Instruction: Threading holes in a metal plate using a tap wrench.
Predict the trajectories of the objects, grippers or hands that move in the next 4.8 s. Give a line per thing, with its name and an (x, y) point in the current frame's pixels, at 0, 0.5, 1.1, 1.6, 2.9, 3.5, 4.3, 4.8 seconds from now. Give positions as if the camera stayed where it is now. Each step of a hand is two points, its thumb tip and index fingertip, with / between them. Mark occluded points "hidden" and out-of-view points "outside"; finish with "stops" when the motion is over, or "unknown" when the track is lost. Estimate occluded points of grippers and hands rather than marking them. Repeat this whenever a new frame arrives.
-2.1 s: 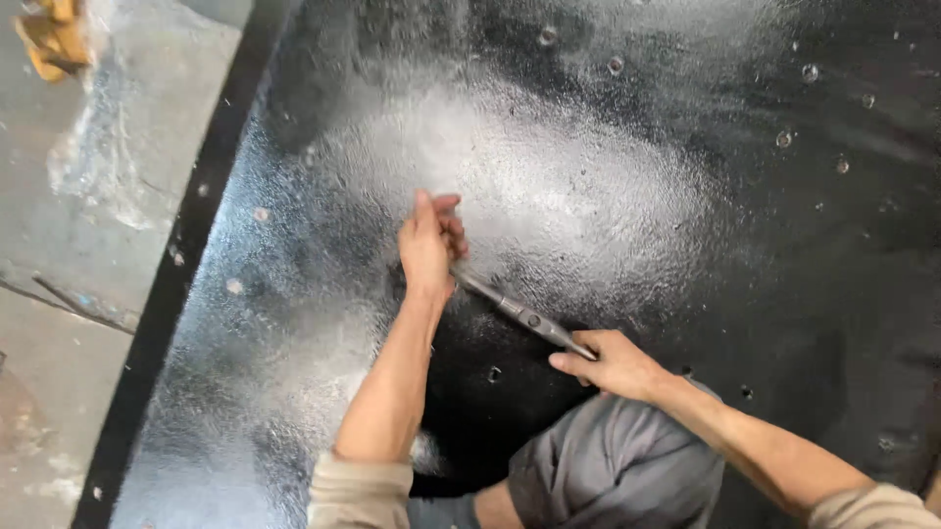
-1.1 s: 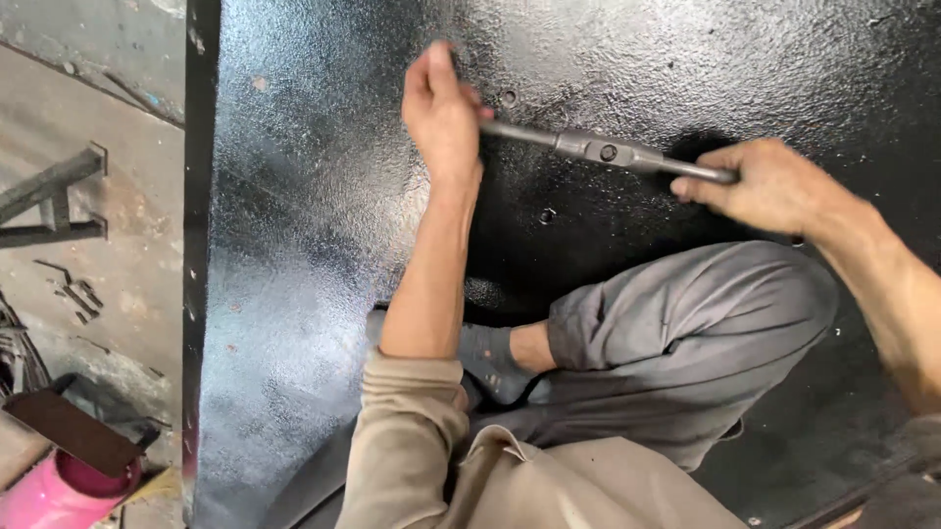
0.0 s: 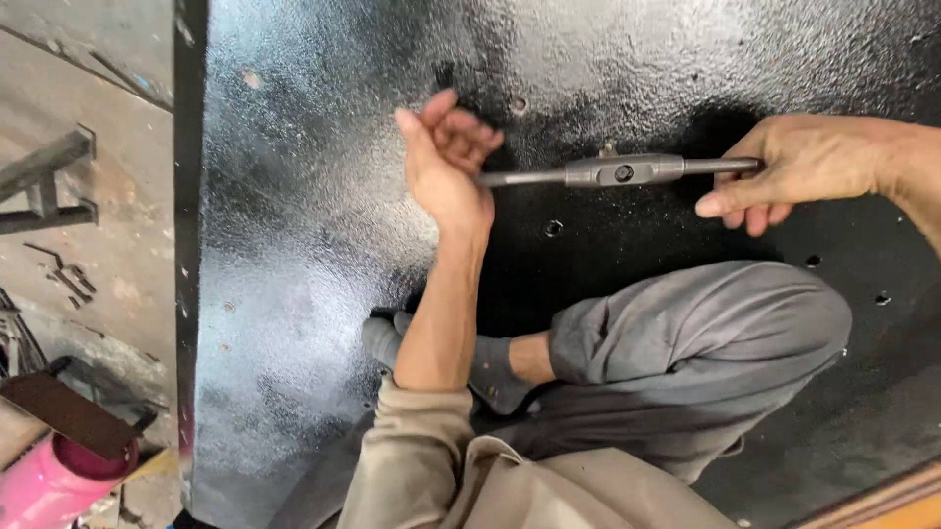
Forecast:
steel tap wrench with gold tap: (623, 172) (649, 230) (632, 187) (645, 183) (607, 89) (598, 83) (595, 95) (611, 82)
left hand: (402, 127)/(456, 107) (913, 66)/(880, 77) (549, 9)/(560, 33) (645, 303)/(660, 290) (374, 93)/(328, 52) (377, 94)/(334, 55) (379, 99)/(337, 64) (383, 92)/(339, 55)
right hand: (691, 213)/(722, 201) (526, 276)/(517, 266) (668, 259)/(650, 259) outside (767, 44)/(800, 0) (562, 193)/(577, 181) (620, 108)/(596, 151) (505, 235)/(547, 222)

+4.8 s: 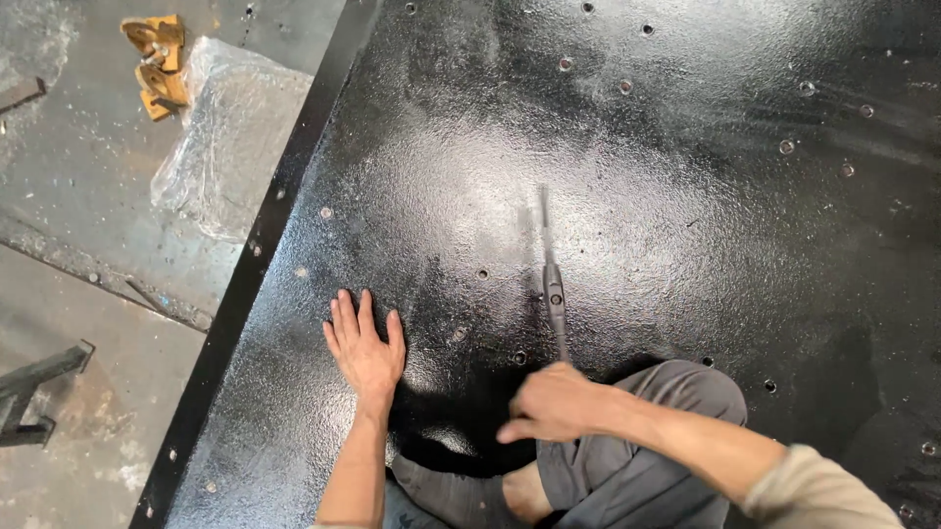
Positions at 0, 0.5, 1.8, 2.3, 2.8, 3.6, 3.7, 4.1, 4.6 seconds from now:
steel tap wrench with gold tap: (554, 295) (561, 295) (661, 296) (824, 388) (522, 336) (531, 343) (527, 342) (517, 331) (532, 318)
left hand: (393, 313)/(362, 291) (395, 314)/(365, 291) (408, 311)/(379, 287) (574, 412)/(564, 382) (435, 365)/(385, 335) (419, 345)/(375, 331) (420, 345)/(377, 330) (430, 342)/(417, 331) (569, 384)/(583, 385)
right hand: (499, 411)/(530, 398) (513, 441)/(524, 409) (667, 313)/(662, 304) (810, 403)/(820, 404) (512, 348)/(522, 332) (534, 351)/(518, 337) (537, 351)/(514, 341) (507, 340)/(519, 335) (508, 324)/(526, 310)

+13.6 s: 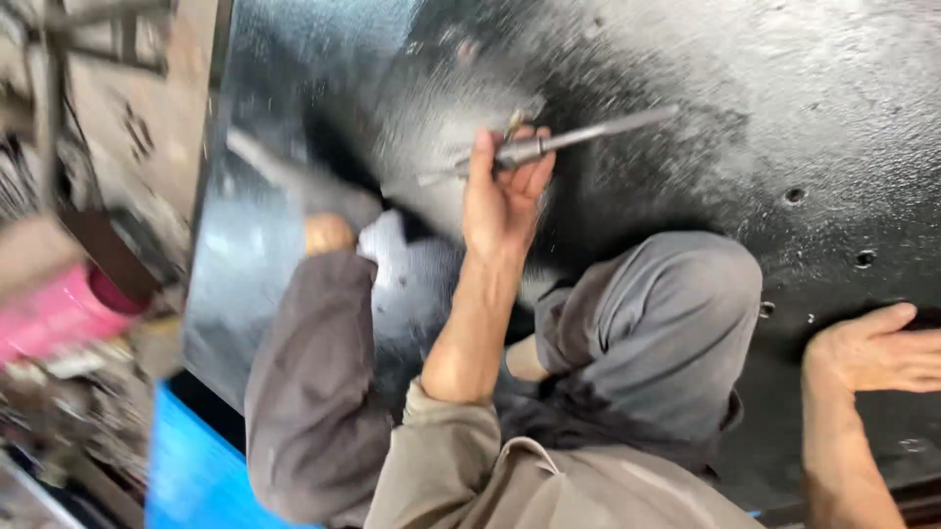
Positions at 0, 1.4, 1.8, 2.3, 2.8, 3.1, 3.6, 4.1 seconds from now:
steel tap wrench with gold tap: (518, 151) (400, 202) (422, 192) (295, 210) (719, 31) outside outside outside
left hand: (476, 142)/(500, 142) (204, 232)/(246, 218) (272, 258)/(249, 240) (282, 245)/(256, 229) (338, 281)/(323, 275) (353, 294)/(344, 289) (442, 40)/(404, 5) (435, 52)/(393, 6)
right hand: (910, 311)/outside (387, 217)/(396, 210) (414, 210)/(420, 200) (293, 235)/(299, 218) (633, 105)/(681, 83) outside outside outside

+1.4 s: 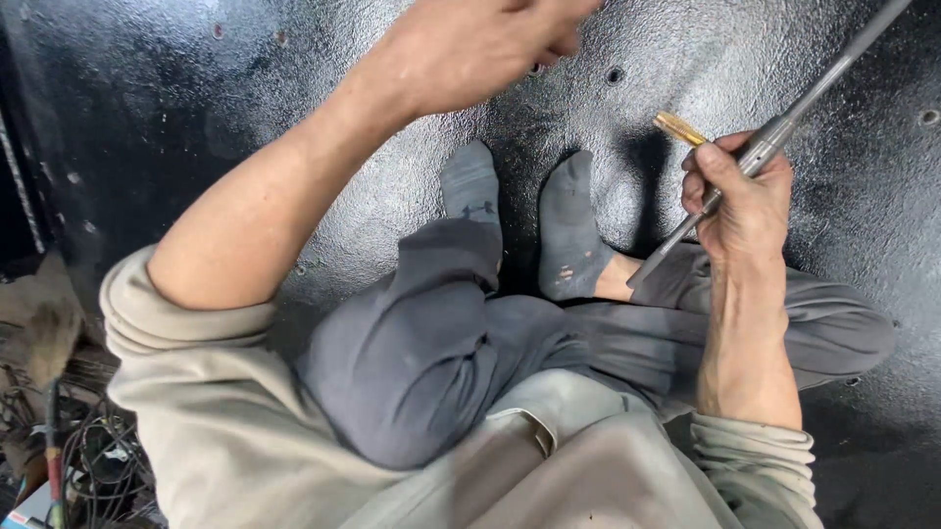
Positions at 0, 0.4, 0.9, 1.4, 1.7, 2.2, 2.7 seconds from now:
steel tap wrench with gold tap: (759, 153) (754, 148) (768, 103) outside outside outside outside
left hand: (586, 5)/(578, 13) (398, 46)/outside (421, 36)/outside (400, 119)/(365, 93) (446, 159)/(417, 140) outside outside
right hand: (706, 149)/(720, 149) (702, 151)/(724, 148) (692, 118)/(735, 109) outside outside outside outside

